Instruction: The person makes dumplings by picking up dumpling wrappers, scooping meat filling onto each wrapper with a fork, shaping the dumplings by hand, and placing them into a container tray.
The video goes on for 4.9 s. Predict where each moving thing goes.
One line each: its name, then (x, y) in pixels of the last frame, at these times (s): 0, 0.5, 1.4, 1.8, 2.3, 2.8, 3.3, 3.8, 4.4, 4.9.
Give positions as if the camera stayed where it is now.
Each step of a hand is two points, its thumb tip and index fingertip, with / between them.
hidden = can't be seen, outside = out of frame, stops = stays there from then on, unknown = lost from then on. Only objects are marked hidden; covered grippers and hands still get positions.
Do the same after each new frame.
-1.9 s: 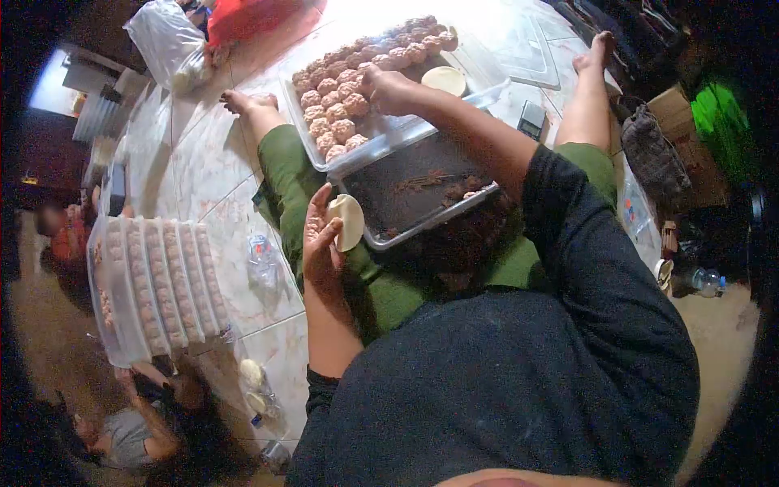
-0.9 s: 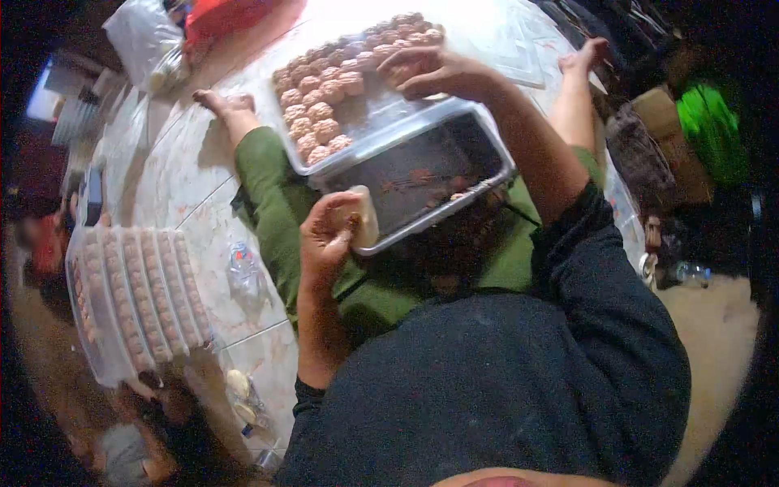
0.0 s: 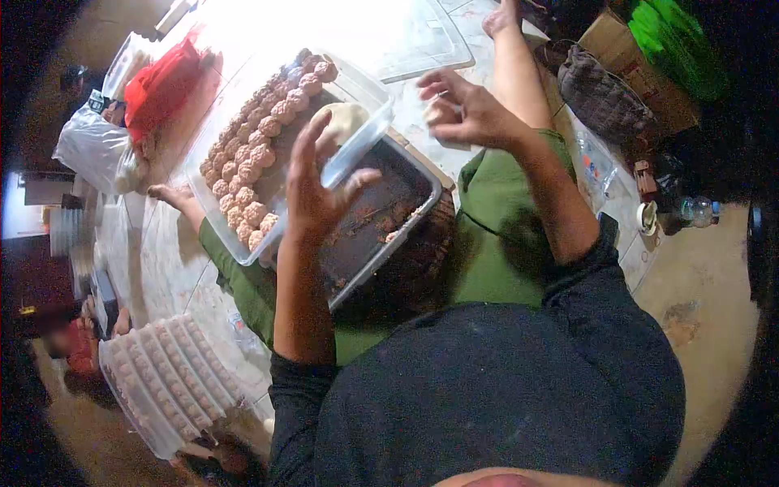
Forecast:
pink meat dumpling: (441, 113) (284, 310) (282, 330) (306, 325) (307, 328) (292, 314) (287, 301) (280, 190) (284, 207) (277, 215)
metal fork: (371, 217) (373, 213) (347, 239) (341, 267) (350, 272) (369, 221) (363, 228) stops
left hand: (371, 171)/(332, 116) (315, 303)/(289, 272) (310, 328)/(295, 309) (334, 319)/(310, 311) (325, 311)/(259, 289) (316, 307)/(291, 295) (333, 333)/(244, 280) (256, 313)/(258, 286) (249, 314)/(253, 268) (249, 309)/(251, 264)
right hand: (434, 131)/(422, 90) (374, 228)/(355, 211) (358, 274)/(326, 279) (371, 304)/(338, 309) (379, 312)/(350, 310) (375, 252)/(353, 242) (309, 304)/(260, 273) (283, 203)/(272, 191) (285, 198)/(282, 202) (269, 211)/(274, 218)

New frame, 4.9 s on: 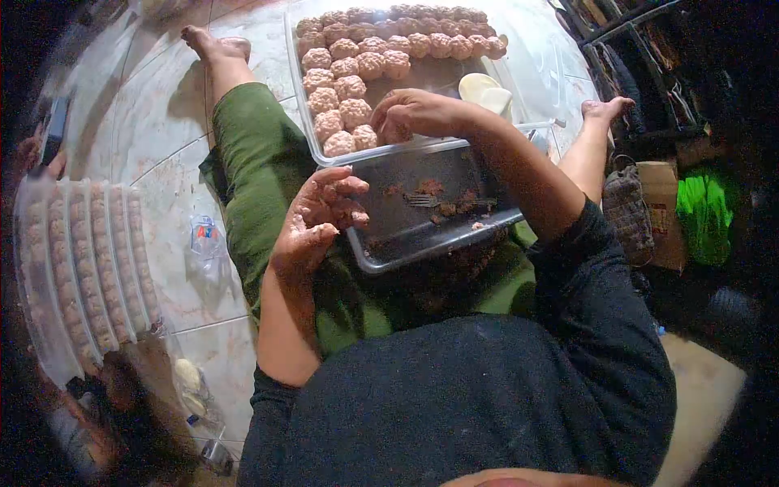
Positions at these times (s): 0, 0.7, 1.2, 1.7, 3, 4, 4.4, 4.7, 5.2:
round dumpling wrapper: (493, 100) (493, 100) (493, 100) (493, 100) (493, 100) (492, 101) (563, 112) (437, 235) (319, 204)
left hand: (330, 230)/(345, 169) (330, 226)/(343, 167) (334, 227)/(345, 167) (344, 227)/(350, 166) (366, 235)/(373, 176) (356, 223)/(358, 186) (401, 258)/(390, 198) (440, 248)/(444, 208) (329, 212)/(327, 177)
right hand: (387, 124)/(376, 133) (396, 122)/(380, 107) (401, 123)/(382, 123) (411, 123)/(393, 124) (385, 136)/(357, 130) (501, 90)/(495, 72) (551, 112)/(556, 80) (455, 218)/(441, 190) (447, 202)/(448, 189)

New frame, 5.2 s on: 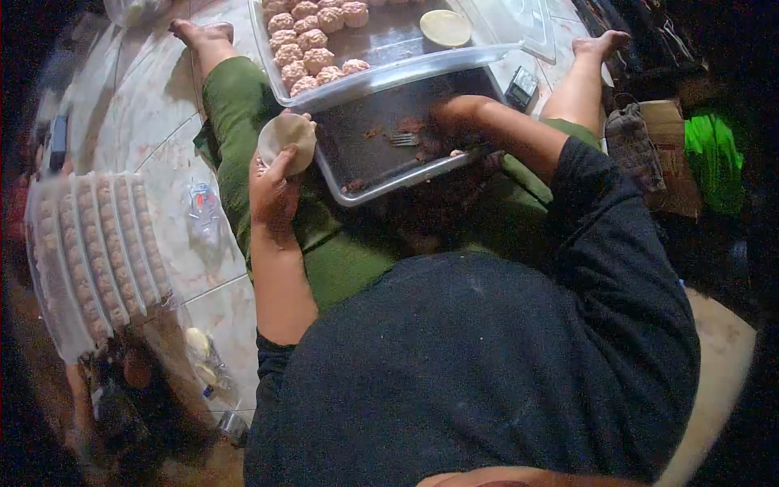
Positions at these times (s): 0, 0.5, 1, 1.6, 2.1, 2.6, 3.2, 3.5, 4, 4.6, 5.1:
round dumpling wrapper: (287, 142) (319, 141) (320, 136) (311, 138) (302, 139) (341, 154) (381, 158) (389, 165) (365, 171) (315, 152) (304, 146)
metal fork: (422, 141) (476, 107) (471, 113) (388, 151) (377, 155) (404, 129) (454, 155) (412, 169) (406, 154) (440, 116) (419, 119)
left hand: (294, 146)/(293, 118) (316, 138)/(332, 120) (319, 132)/(333, 113) unknown
right hand: (433, 141)/(435, 130) (481, 101)/(483, 100) (465, 113)/(470, 111) (405, 142)/(396, 142) (390, 154)/(377, 155) (434, 135)/(412, 125) (487, 163)/(463, 151) (440, 181)/(418, 168) (437, 161)/(420, 152) (459, 121)/(444, 110) (429, 111)/(430, 108)

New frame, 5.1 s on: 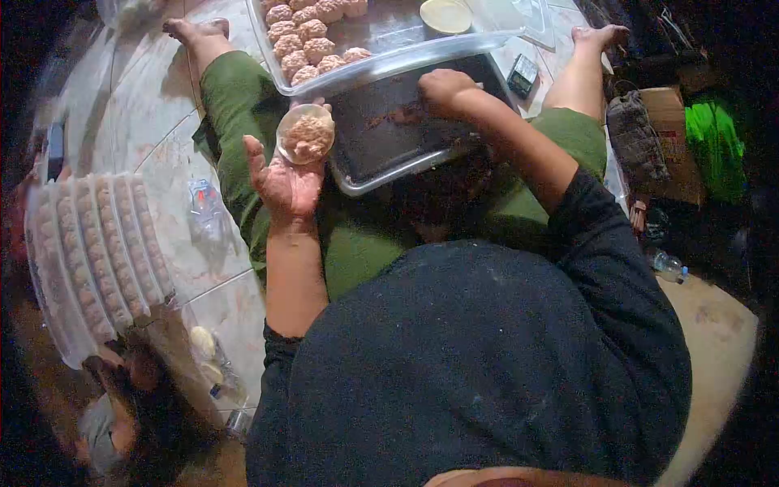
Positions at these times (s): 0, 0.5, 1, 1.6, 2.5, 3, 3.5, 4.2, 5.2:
round dumpling wrapper: (306, 134) (298, 144) (399, 146) (418, 163) (410, 171) (411, 167) (410, 156) (425, 174) (386, 154)
metal fork: (421, 106) (374, 137) (449, 101) (451, 148) (456, 128) (463, 145) (457, 141) (424, 110) (421, 129)
left hand: (241, 137)/(301, 105) (242, 151)/(295, 120) (319, 141)/(389, 96) (363, 153)/(420, 114) (316, 148)/(419, 127) (292, 152)/(428, 119) (292, 159)/(409, 116) (370, 135)/(402, 127) (438, 145)/(402, 77)
right hand: (430, 98)/(432, 96) (381, 138)/(376, 130) (477, 118)/(460, 104) (478, 158)/(462, 150) (484, 135)/(472, 125) (494, 146)/(479, 139) (487, 150)/(477, 136) (434, 140)/(425, 141) (434, 148)/(414, 139)

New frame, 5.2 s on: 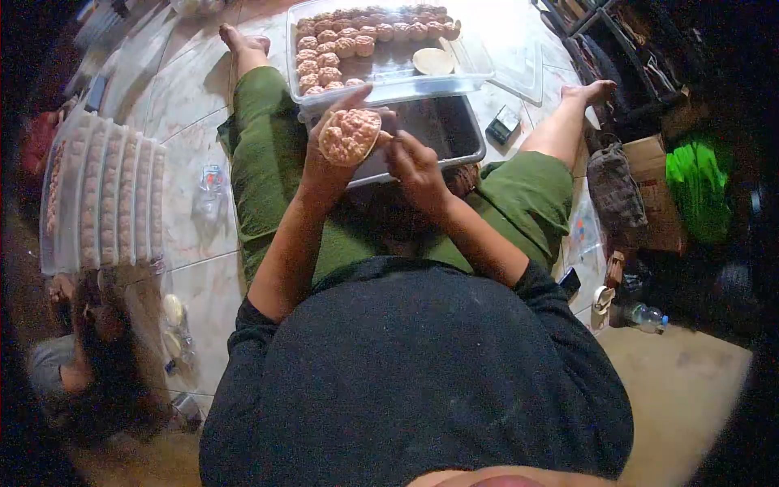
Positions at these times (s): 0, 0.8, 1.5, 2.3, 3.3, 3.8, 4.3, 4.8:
round dumpling wrapper: (348, 138) (339, 119) (332, 128) (334, 126) (347, 151) (342, 145) stops
metal fork: (385, 135) (385, 144) (396, 123) (362, 133) (396, 147) (430, 87) (478, 151) (377, 153)
left hand: (387, 137)/(366, 88) (382, 128)/(330, 82) (387, 133)/(331, 74) (380, 139)/(306, 78) (367, 143)/(361, 143) (364, 158)/(344, 109) (368, 151)/(355, 128) (373, 153)/(352, 154)
right hand: (392, 150)/(379, 143) (379, 147)/(361, 149) (388, 143)/(382, 151) (384, 155)/(382, 147) (423, 151)/(410, 138) (451, 113)/(442, 102) (494, 152)/(487, 148) (412, 158)/(392, 148)

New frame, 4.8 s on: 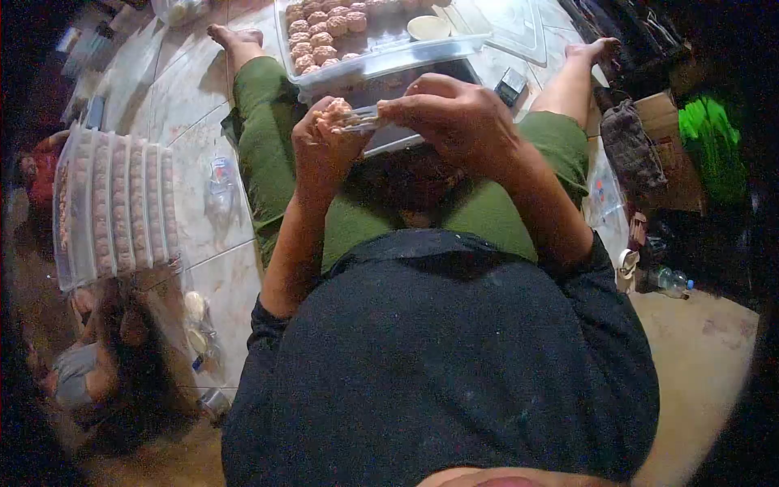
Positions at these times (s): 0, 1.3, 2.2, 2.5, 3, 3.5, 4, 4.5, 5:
round dumpling wrapper: (335, 117) (350, 127) (365, 126) (356, 121) (377, 120) (354, 123) (342, 129) (351, 121) (344, 126)
metal fork: (375, 116) (506, 106) (401, 128) (395, 122) (411, 126) (386, 127) (419, 91) (415, 118) (378, 133)
left hand: (373, 118)/(351, 122) (383, 125)/(374, 109) (396, 137)/(383, 125) (384, 119)/(368, 115) (393, 118)/(342, 68) (384, 128)/(371, 117) (384, 126)/(367, 112) (390, 126)/(305, 79) (372, 132)/(358, 118)
right hand: (412, 117)/(390, 108) (524, 115)/(513, 107) (432, 143)/(418, 127) (425, 133)/(411, 124) (428, 149)/(418, 130) (421, 147)/(400, 128) (446, 112)/(435, 94) (434, 141)/(421, 121) (409, 152)/(385, 133)

